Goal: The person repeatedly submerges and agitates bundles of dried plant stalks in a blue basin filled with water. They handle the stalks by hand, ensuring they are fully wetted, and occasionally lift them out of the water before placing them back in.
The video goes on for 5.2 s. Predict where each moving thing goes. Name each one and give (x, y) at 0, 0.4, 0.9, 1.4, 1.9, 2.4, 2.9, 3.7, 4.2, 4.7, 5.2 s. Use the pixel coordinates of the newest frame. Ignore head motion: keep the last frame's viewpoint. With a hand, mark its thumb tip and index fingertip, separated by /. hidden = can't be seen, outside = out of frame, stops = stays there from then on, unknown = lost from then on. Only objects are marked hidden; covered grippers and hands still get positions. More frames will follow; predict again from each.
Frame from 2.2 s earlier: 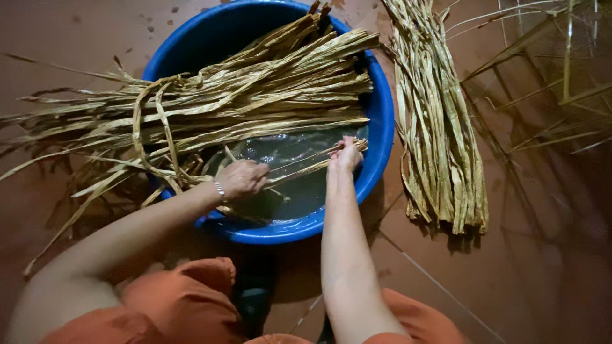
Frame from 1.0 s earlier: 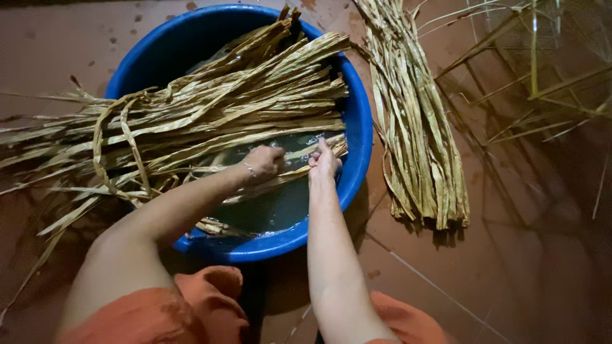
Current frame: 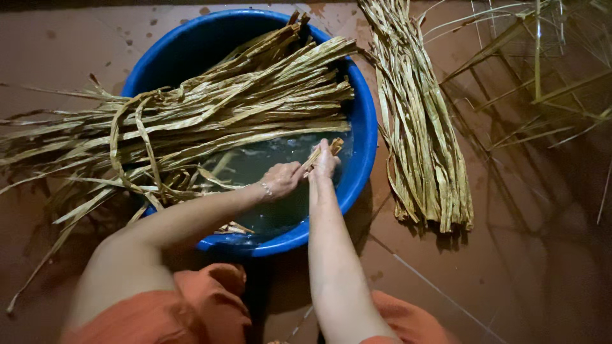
small bunch of dried plant stalks: (277, 189) (273, 191) (264, 187) (262, 183) (277, 186) (277, 189) (271, 189) (279, 184) (268, 181) (261, 179) (274, 186)
left hand: (303, 168)/(299, 175) (297, 168)/(294, 173) (235, 192)/(230, 194) (230, 184)/(224, 180) (279, 160)/(281, 154) (278, 166)/(280, 165) (309, 153)/(305, 157) (314, 163)/(309, 165) (249, 182)/(247, 189) (214, 183)/(219, 173) (297, 159)/(294, 153)
right hand: (324, 137)/(321, 145) (317, 141)/(311, 144) (337, 143)/(331, 146) (329, 145)/(328, 149) (329, 141)/(328, 149) (320, 139)/(320, 140) (310, 141)/(312, 135) (325, 141)/(322, 146) (335, 146)/(333, 148) (335, 145)/(330, 148) (329, 144)/(321, 147)

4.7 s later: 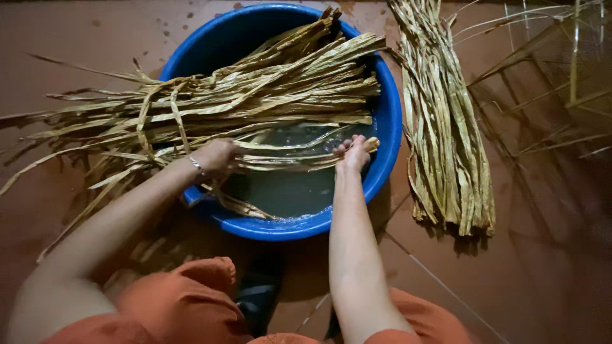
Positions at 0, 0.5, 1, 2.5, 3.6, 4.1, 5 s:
small bunch of dried plant stalks: (282, 165) (295, 173) (294, 173) (293, 171) (287, 159) (296, 162) (296, 175)
left hand: (237, 165)/(242, 157) (320, 147)/(317, 141) (308, 154)/(308, 154) (320, 153)/(313, 155) (256, 162)/(264, 139) (301, 166)/(308, 162) (325, 167)/(319, 161)
right hand: (360, 136)/(354, 139) (354, 135)/(345, 137) (343, 127)/(341, 131) (348, 132)/(342, 136) (365, 128)/(355, 131) (360, 126)/(357, 126) (336, 130)/(332, 132)

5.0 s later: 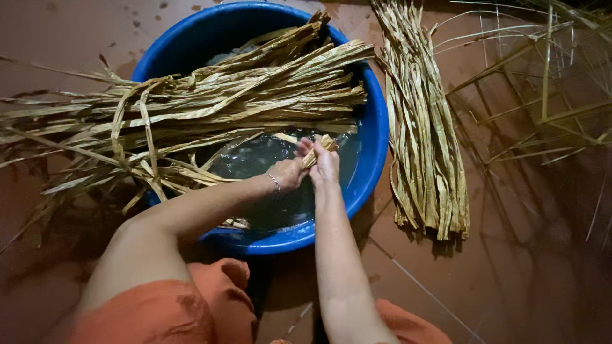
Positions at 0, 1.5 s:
small bunch of dried plant stalks: (277, 182) (257, 169)
left hand: (306, 173)/(300, 167) (272, 166)/(272, 167)
right hand: (317, 137)/(313, 139) (329, 164)/(324, 154)

